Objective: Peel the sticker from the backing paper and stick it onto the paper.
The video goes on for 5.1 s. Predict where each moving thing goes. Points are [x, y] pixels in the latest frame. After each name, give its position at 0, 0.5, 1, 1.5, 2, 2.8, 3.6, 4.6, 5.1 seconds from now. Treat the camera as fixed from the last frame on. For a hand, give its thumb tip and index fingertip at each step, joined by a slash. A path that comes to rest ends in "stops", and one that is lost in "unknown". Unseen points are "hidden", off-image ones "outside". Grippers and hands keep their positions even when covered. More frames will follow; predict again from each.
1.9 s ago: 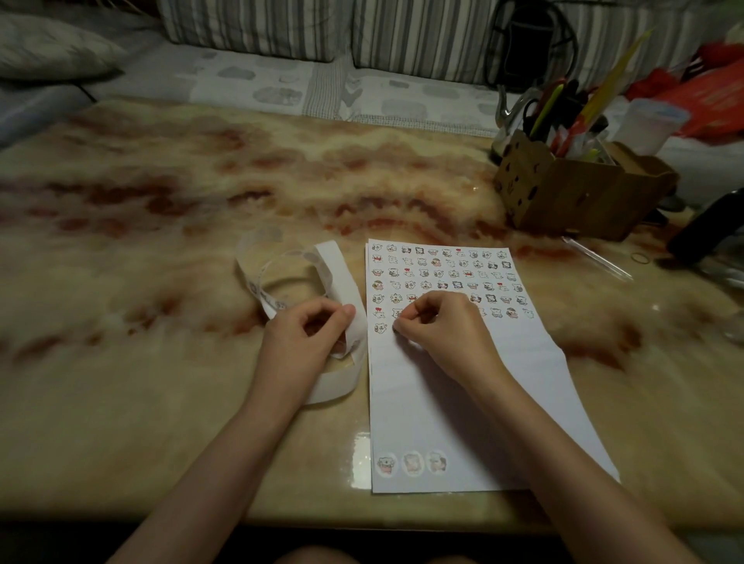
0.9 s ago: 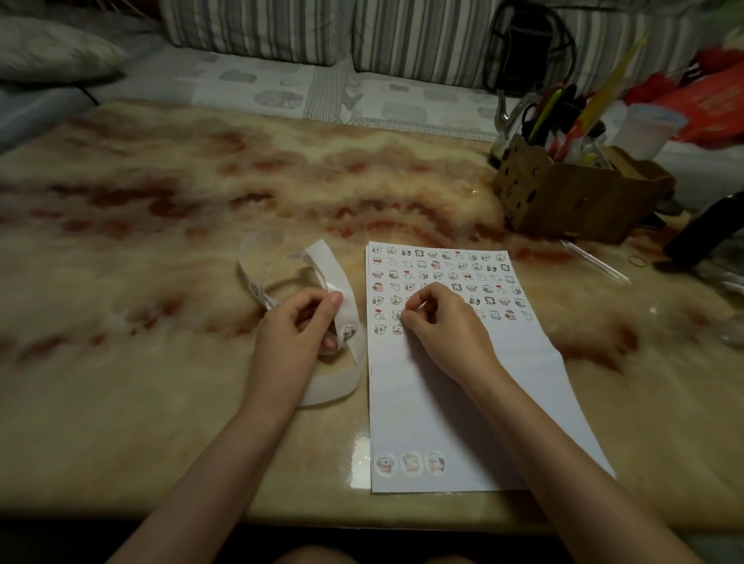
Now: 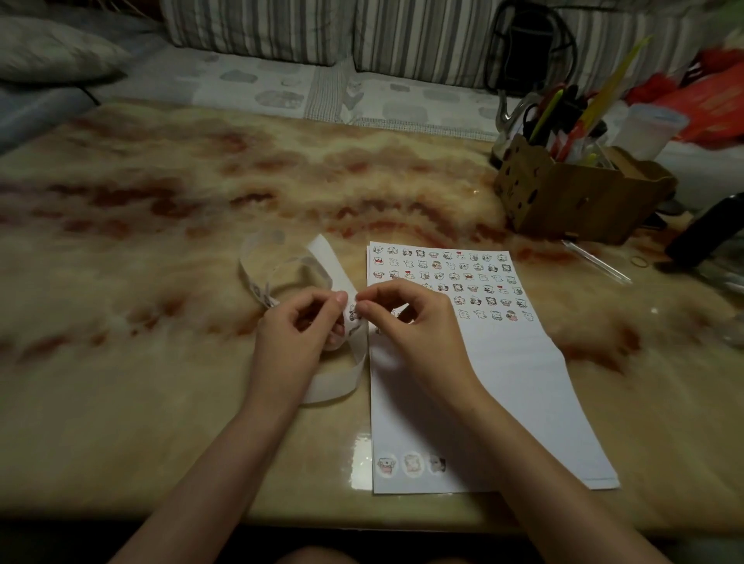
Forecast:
small round dark cartoon sticker: [353, 313] [354, 313] [356, 316] [404, 287] [418, 324] [418, 328] [417, 328] hidden hidden
right hand: [358, 306]/[354, 302] [357, 308]/[358, 307] [362, 312]/[364, 311] [405, 284]/[407, 287] [423, 315]/[420, 319] [421, 322]/[418, 330] [413, 323]/[425, 316] [357, 321]/[363, 306] [363, 312]/[362, 303]

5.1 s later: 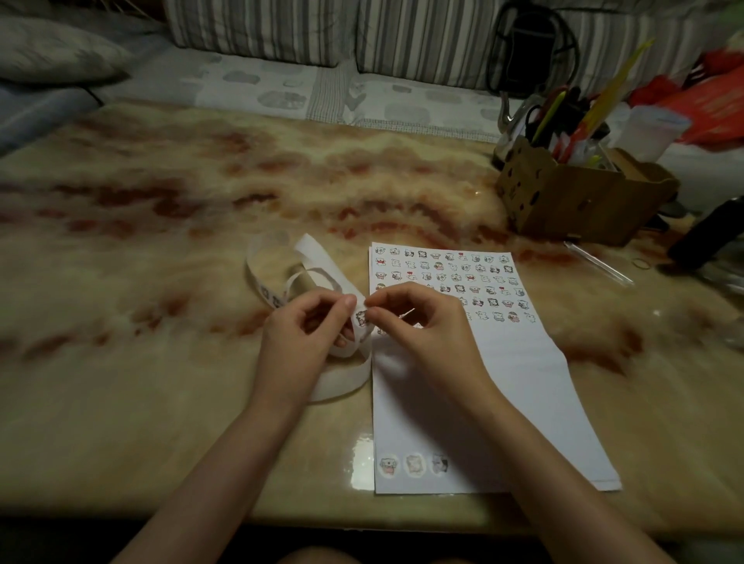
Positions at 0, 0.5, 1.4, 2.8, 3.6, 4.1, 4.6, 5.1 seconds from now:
small round sticker with square picture: [362, 317] [361, 319] [373, 318] [439, 329] stops
small round pale cartoon sticker: hidden hidden hidden hidden hidden [364, 345] [360, 334] [366, 325]
left hand: [351, 299]/[356, 307] [353, 301]/[359, 304] [348, 299]/[352, 314] [349, 302]/[352, 317] [350, 303]/[353, 320] [348, 302]/[353, 317] [339, 292]/[347, 301] [341, 288]/[352, 310]
right hand: [365, 312]/[364, 304] [364, 317]/[367, 311] [375, 314]/[377, 317] [439, 323]/[438, 329] [434, 324]/[440, 327] [438, 315]/[451, 313] [407, 302]/[410, 303] [364, 324]/[370, 311]

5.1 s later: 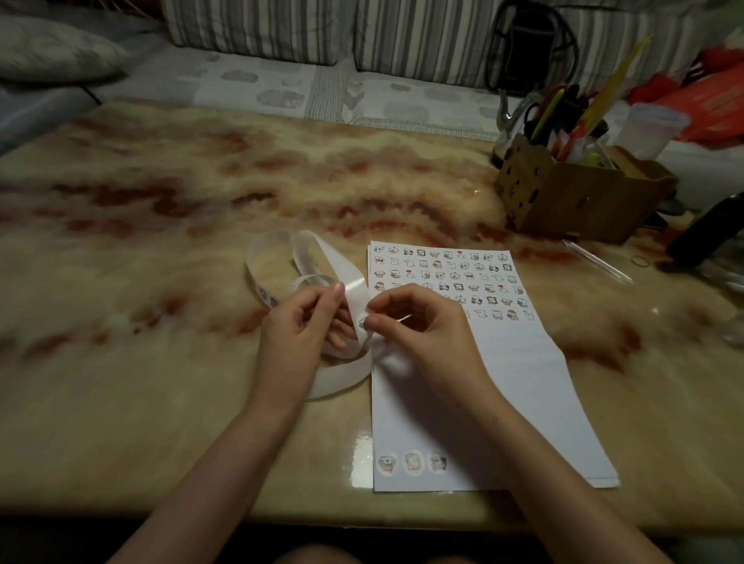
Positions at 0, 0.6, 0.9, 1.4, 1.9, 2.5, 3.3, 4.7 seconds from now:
small round pale cartoon sticker: [365, 323] [367, 321] [367, 321] [367, 322] [399, 301] [454, 324] stops
left hand: [339, 287]/[351, 308] [357, 303]/[365, 312] [357, 304]/[365, 310] [358, 304]/[366, 312] [348, 302]/[353, 315] [350, 303]/[356, 314] [350, 304]/[356, 316] [339, 293]/[347, 301]
right hand: [363, 322]/[368, 310] [373, 318]/[372, 310] [373, 318]/[371, 311] [374, 317]/[374, 314] [401, 301]/[406, 303] [457, 317]/[456, 319] [454, 322]/[453, 328] [458, 310]/[460, 308]

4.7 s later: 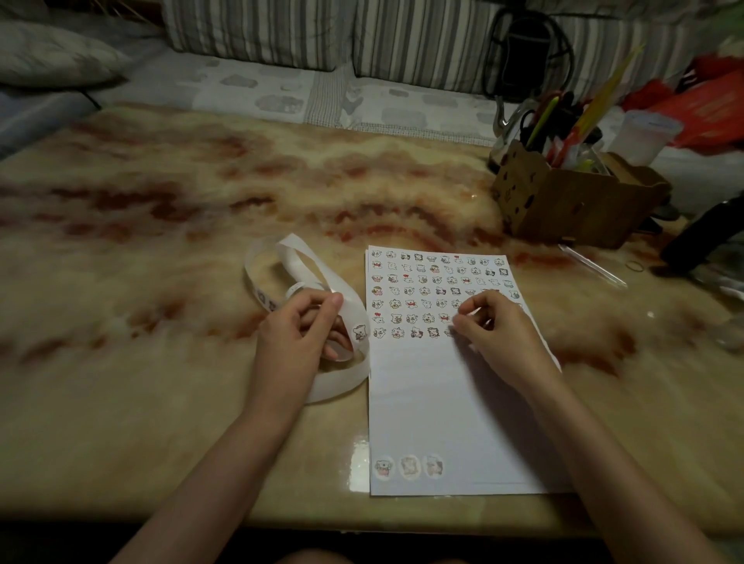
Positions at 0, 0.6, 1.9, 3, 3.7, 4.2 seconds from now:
small round cartoon sticker: [360, 333] [361, 326] [447, 307] [469, 330] stops
left hand: [337, 297]/[344, 306] [334, 289]/[345, 315] [349, 306]/[355, 323] stops
right hand: [454, 314]/[457, 313] [364, 324]/[365, 315] [446, 304]/[450, 305] [470, 322]/[470, 327] [468, 324]/[468, 328] [464, 328]/[469, 332]

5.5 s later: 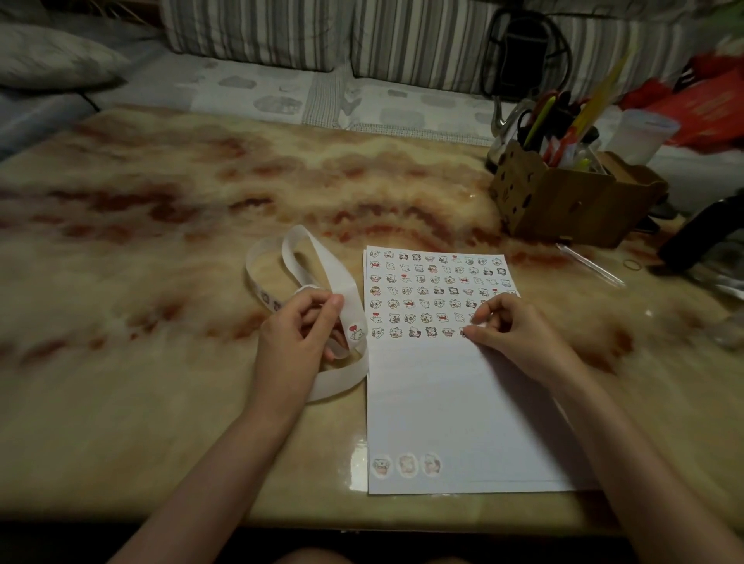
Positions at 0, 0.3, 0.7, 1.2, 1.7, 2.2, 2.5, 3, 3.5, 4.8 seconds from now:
small round sticker with red heart: [356, 334] [356, 335] [355, 332] [358, 321] [363, 321] [377, 324] [475, 314] [482, 330] stops
left hand: [337, 298]/[343, 308] [338, 299]/[344, 307] [338, 297]/[344, 305] [336, 291]/[350, 313] [355, 307]/[363, 313] [346, 306]/[352, 321] [348, 307]/[354, 324] stops
right hand: [462, 328]/[475, 320] [465, 319]/[475, 318] [414, 300]/[417, 301] [359, 320]/[362, 310] [367, 318]/[368, 311] [384, 323]/[386, 325] [473, 312]/[476, 313] [482, 323]/[482, 327] [483, 325]/[482, 326] [477, 323]/[490, 320]

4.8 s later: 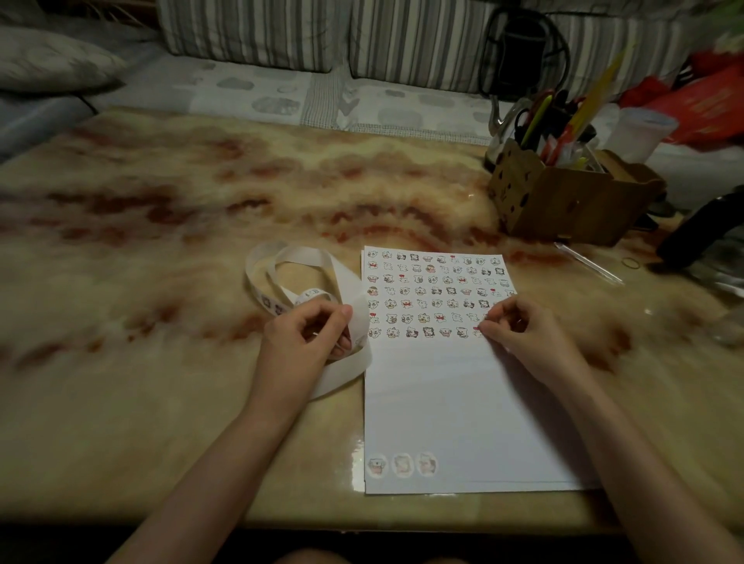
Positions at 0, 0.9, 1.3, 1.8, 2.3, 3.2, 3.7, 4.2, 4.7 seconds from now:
small round outlined cartoon sticker: hidden [357, 333] [357, 325] [361, 325] [364, 328] [497, 327] [497, 332] stops
left hand: [345, 308]/[351, 327] [338, 298]/[346, 309] [335, 292]/[348, 308] [353, 308]/[361, 322] [351, 309]/[359, 322] [349, 308]/[355, 328] stops
right hand: [475, 322]/[488, 319] [410, 305]/[414, 303] [360, 323]/[364, 310] [366, 320]/[365, 311] [369, 323]/[370, 326] [500, 318]/[499, 322] [499, 322]/[495, 327] [496, 324]/[494, 329] [486, 328]/[493, 332]

